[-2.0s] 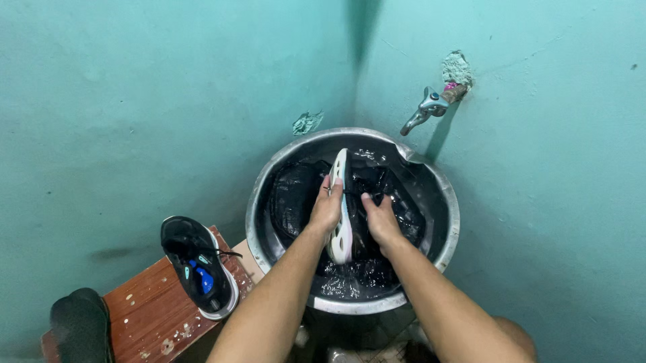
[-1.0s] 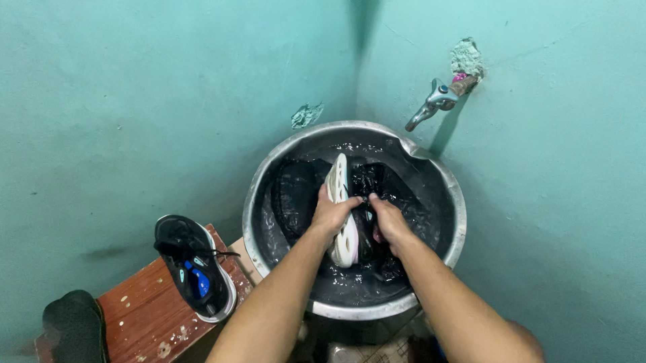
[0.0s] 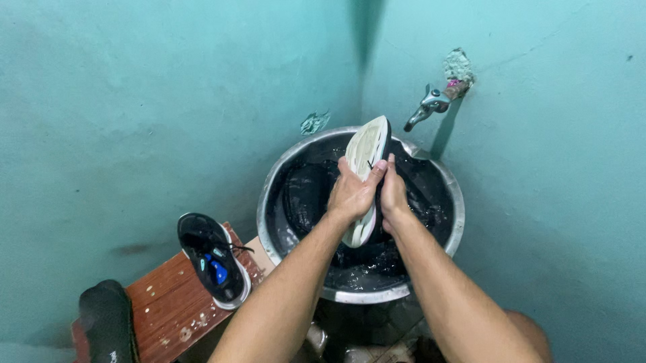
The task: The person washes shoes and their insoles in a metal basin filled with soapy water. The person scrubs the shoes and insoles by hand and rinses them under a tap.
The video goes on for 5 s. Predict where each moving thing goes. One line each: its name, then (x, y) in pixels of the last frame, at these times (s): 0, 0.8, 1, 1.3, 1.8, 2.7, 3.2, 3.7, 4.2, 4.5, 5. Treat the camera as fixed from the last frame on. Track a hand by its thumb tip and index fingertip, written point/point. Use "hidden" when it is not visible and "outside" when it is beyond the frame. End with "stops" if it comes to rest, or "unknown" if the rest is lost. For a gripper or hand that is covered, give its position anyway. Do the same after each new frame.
black sneaker with white sole: (368, 182) (361, 172) (325, 162) (263, 165) (169, 238) (162, 289) (164, 296) stops
black fabric bag with straps: (371, 242) (371, 242) (371, 242) (371, 242) (371, 242) (371, 242) (371, 242) (348, 221) (353, 200) (353, 199) (353, 212)
left hand: (386, 164)/(345, 161) (370, 178)/(336, 167) (321, 154)/(298, 156) (240, 158)/(248, 166) (136, 234)/(135, 238) (158, 285)/(142, 281) (192, 235)/(155, 221) (326, 215)/(302, 192) (334, 222)/(312, 198) (326, 239)/(315, 201) (324, 229)/(311, 203)
right hand: (393, 159)/(369, 166) (386, 153)/(372, 161) (359, 142)/(339, 149) (293, 176)/(283, 169) (193, 251)/(187, 231) (178, 304)/(190, 292) (193, 258)/(206, 237) (341, 222)/(356, 190) (354, 237)/(373, 205) (355, 239)/(368, 212) (395, 219)/(425, 190)

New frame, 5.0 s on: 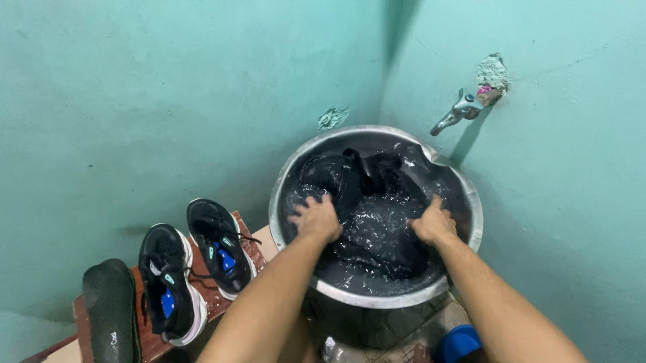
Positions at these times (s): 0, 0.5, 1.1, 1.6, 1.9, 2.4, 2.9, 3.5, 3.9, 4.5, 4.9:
black fabric bag with straps: (368, 212) (369, 207) (381, 168) (376, 127) (359, 178) (361, 211) (366, 213) (372, 216) (364, 220) (369, 171) (402, 97)
left hand: (336, 227)/(324, 199) (404, 276)/(367, 218) (361, 181)/(353, 157) (349, 130)/(342, 105) (322, 170)/(323, 148) (321, 171)/(311, 185) (356, 213)/(322, 176) (343, 234)/(334, 220) (335, 195)/(325, 200) (369, 78)/(363, 96) outside
right hand: (409, 223)/(441, 196) (412, 203)/(419, 209) (385, 98)/(396, 105) (376, 18)/(398, 17) (379, 142)/(388, 146) (383, 204)/(390, 194) (376, 215)/(381, 220) (387, 217)/(396, 221) (390, 217)/(401, 223) (382, 208)/(365, 219) (414, 157)/(378, 158)

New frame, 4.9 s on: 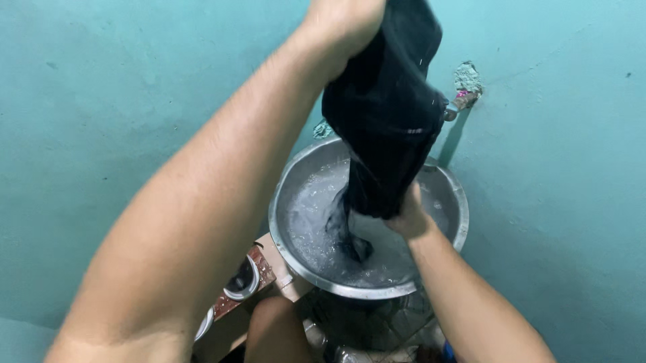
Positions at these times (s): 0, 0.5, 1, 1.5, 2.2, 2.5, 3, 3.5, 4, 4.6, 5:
black fabric bag with straps: (384, 111) (360, 126) (358, 196) (355, 222) (367, 208) (373, 211) (363, 205) (365, 166) (357, 188) (336, 199) (345, 208)
left hand: outside/(385, 15) (342, 22)/(349, 38) (292, 144)/(297, 150) (345, 214)/(308, 176) (347, 240)/(333, 212) (344, 237)/(333, 226) (331, 162)/(329, 162) (360, 98)/(358, 99) (299, 134)/(302, 141) (324, 181)/(322, 168) (332, 174)/(327, 177)
right hand: (401, 165)/(370, 167) (412, 171)/(404, 168) (422, 185)/(423, 175) (381, 226)/(402, 192) (408, 239)/(407, 218) (398, 232)/(410, 219) (414, 210)/(418, 206) (400, 201)/(385, 209) (426, 152)/(418, 158) (368, 199)/(366, 182) (384, 209)/(383, 179)

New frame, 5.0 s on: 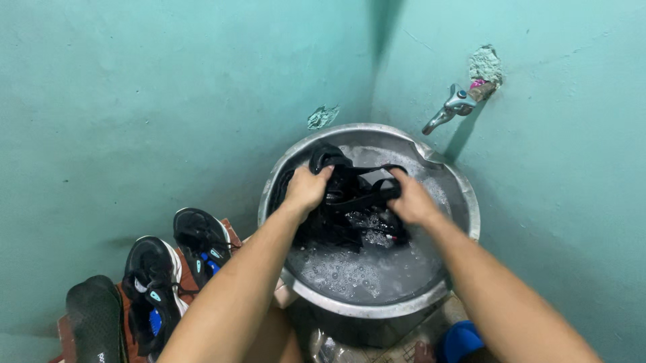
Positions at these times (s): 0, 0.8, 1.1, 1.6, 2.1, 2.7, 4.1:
black fabric bag with straps: (345, 204) (351, 201) (372, 206) (360, 216) (365, 215) (379, 212) (365, 204)
left hand: (329, 167)/(324, 169) (318, 112)/(335, 125) (323, 158)/(287, 116) (356, 208)/(317, 182) (349, 215)/(329, 184) (335, 189)/(325, 171) (390, 217)/(361, 194)
right hand: (388, 203)/(388, 169) (399, 205)/(408, 196) (422, 168)/(431, 169) (377, 214)/(391, 191) (390, 221)/(399, 220) (411, 179)/(412, 174) (394, 202)/(408, 185)

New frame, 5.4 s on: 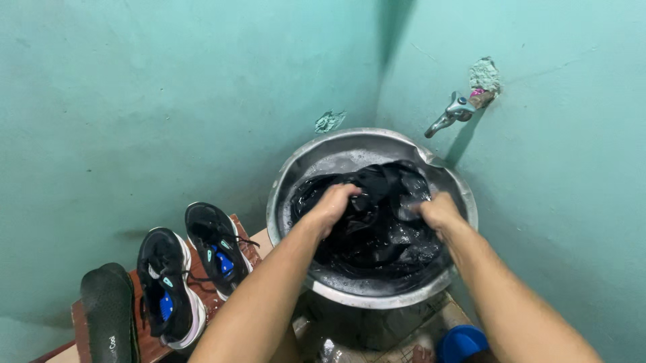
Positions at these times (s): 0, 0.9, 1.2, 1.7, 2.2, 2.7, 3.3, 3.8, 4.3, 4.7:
black fabric bag with straps: (371, 217) (382, 131) (367, 141) (363, 160) (367, 150) (334, 174) (326, 177) (338, 175) (359, 172) (369, 185)
left hand: (355, 191)/(361, 195) (353, 150)/(304, 117) (402, 160)/(349, 87) (358, 132)/(344, 118) (341, 112)/(369, 111) (304, 141)/(326, 130) (301, 125)/(347, 115) (325, 126)/(353, 112) (338, 150)/(332, 145) (370, 168)/(317, 164)
right hand: (408, 206)/(409, 201) (434, 56)/(389, 37) (393, 72)/(365, 48) (386, 173)/(396, 101) (421, 184)/(386, 187) (419, 189)/(418, 174) (386, 219)/(372, 219) (423, 196)/(393, 212) (392, 209)/(399, 195) (378, 202)/(393, 173)

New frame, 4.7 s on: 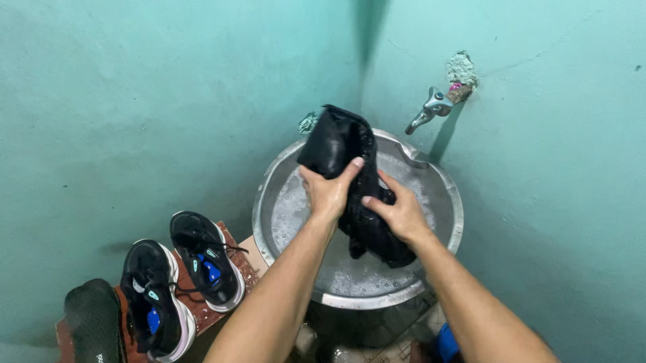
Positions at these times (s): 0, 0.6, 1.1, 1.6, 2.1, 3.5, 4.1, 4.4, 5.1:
black fabric bag with straps: (355, 184) (385, 199) (368, 181) (349, 178) (339, 171) (377, 183) (361, 182) (366, 189) (380, 202)
left hand: (355, 167)/(303, 165) (360, 191)/(366, 161) (369, 172)/(336, 163) (320, 162)/(322, 151) (298, 168)/(324, 143) (336, 154)/(336, 150) (365, 140)/(375, 161) (392, 151)/(392, 161) (389, 180)/(381, 163)
right hand: (365, 200)/(379, 171) (395, 212)/(378, 201) (395, 177)/(405, 173) (397, 187)/(421, 176) (406, 187)/(373, 176) (413, 172)/(427, 163) (341, 222)/(342, 211) (323, 242)/(324, 235) (316, 238)/(309, 223)

